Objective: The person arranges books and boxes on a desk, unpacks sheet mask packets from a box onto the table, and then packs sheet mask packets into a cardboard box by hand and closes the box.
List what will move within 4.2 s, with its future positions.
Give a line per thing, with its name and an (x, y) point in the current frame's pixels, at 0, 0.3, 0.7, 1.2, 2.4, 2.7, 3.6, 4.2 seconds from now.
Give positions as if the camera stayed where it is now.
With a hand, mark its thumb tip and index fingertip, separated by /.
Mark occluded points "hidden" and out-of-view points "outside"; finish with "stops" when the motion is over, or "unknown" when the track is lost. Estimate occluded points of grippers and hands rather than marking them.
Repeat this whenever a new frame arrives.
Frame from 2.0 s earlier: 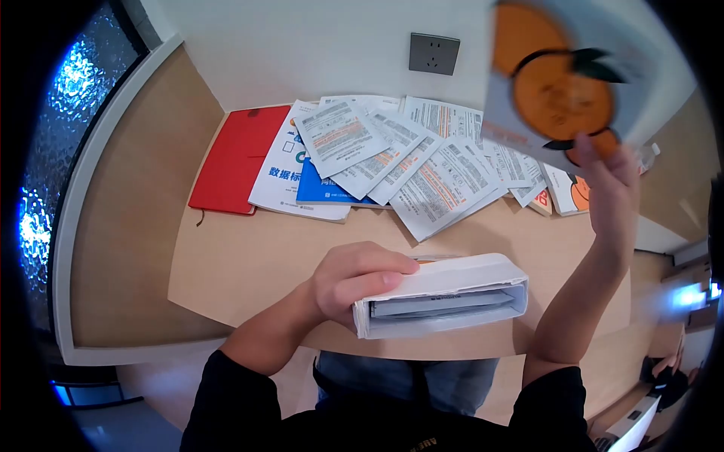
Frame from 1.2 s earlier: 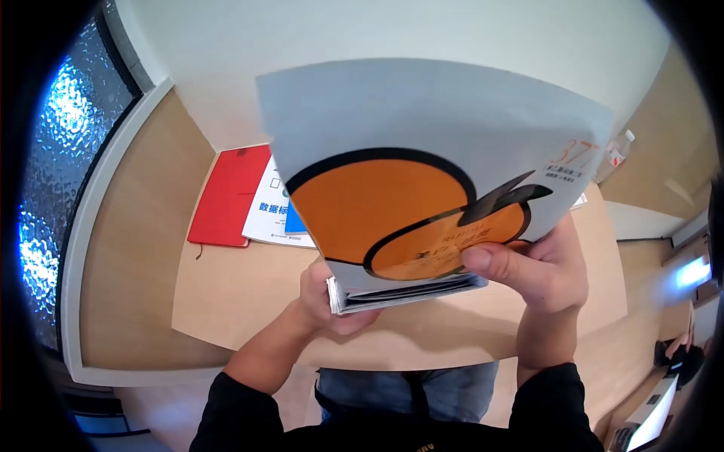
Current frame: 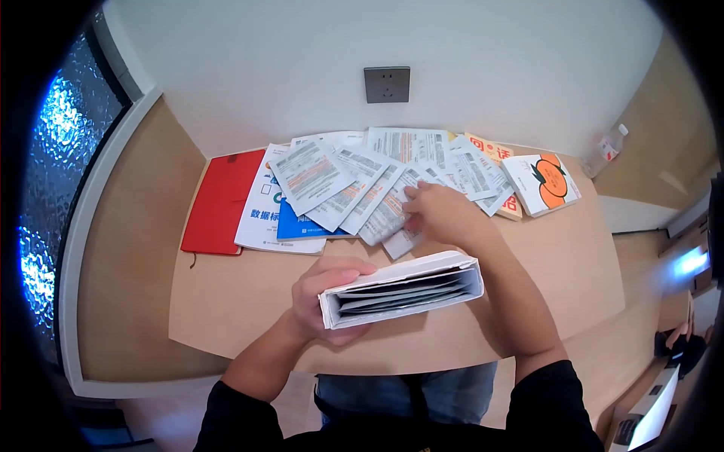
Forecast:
sheet mask packet with orange print: (398, 206) (445, 121) (426, 148) (406, 186) hidden hidden hidden hidden
sheet mask packet with orange print: (403, 240) (403, 240) (403, 240) (403, 240) (403, 240) (408, 209) (395, 174) (396, 276)
left hand: (373, 314)/(355, 274) (373, 314)/(355, 275) (368, 310)/(369, 284) (370, 310)/(359, 273) (376, 309)/(352, 265) (372, 311)/(349, 268) (370, 306)/(369, 280) (376, 307)/(352, 263)
right hand: (418, 226)/(409, 211) (487, 134)/(482, 133) (524, 206)/(495, 173) (481, 217)/(475, 189) (457, 175)/(462, 134) (425, 227)/(410, 190) (452, 240)/(430, 215) (466, 271)/(458, 215)

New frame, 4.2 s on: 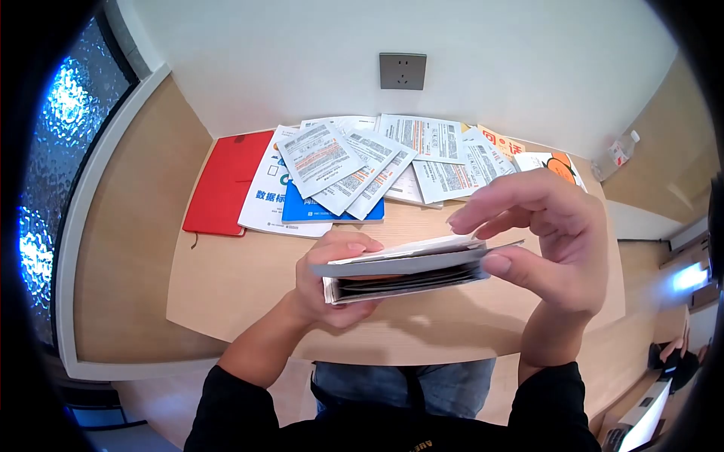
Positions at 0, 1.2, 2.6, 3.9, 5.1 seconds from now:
white cardboard sheet mask box: (405, 278) (407, 269) (396, 233) (459, 220) (470, 226)
left hand: (382, 295)/(360, 249) (380, 295)/(358, 246) (356, 244)/(340, 195) (398, 186)/(410, 185) (423, 210)/(450, 192)
right hand: (485, 262)/(477, 204) (466, 366)/(445, 356) (448, 257)/(473, 224) (500, 227)/(510, 201) (509, 214)/(498, 185)

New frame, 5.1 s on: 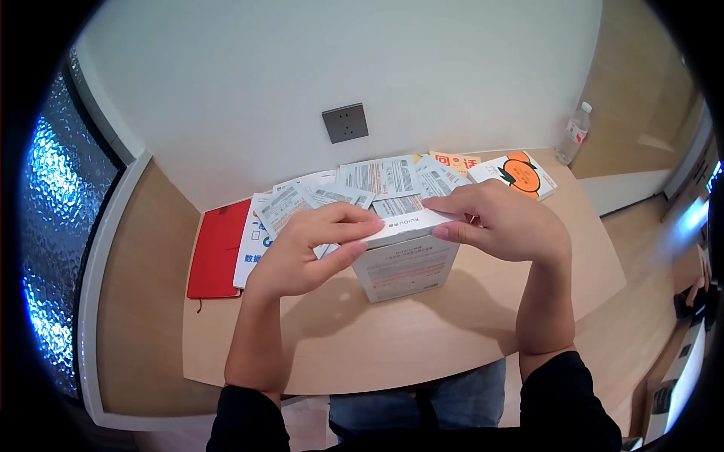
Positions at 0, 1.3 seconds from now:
white cardboard sheet mask box: (405, 251) (441, 261)
left hand: (359, 247)/(380, 227) (391, 267)/(412, 233)
right hand: (437, 231)/(429, 208) (457, 290)/(455, 266)

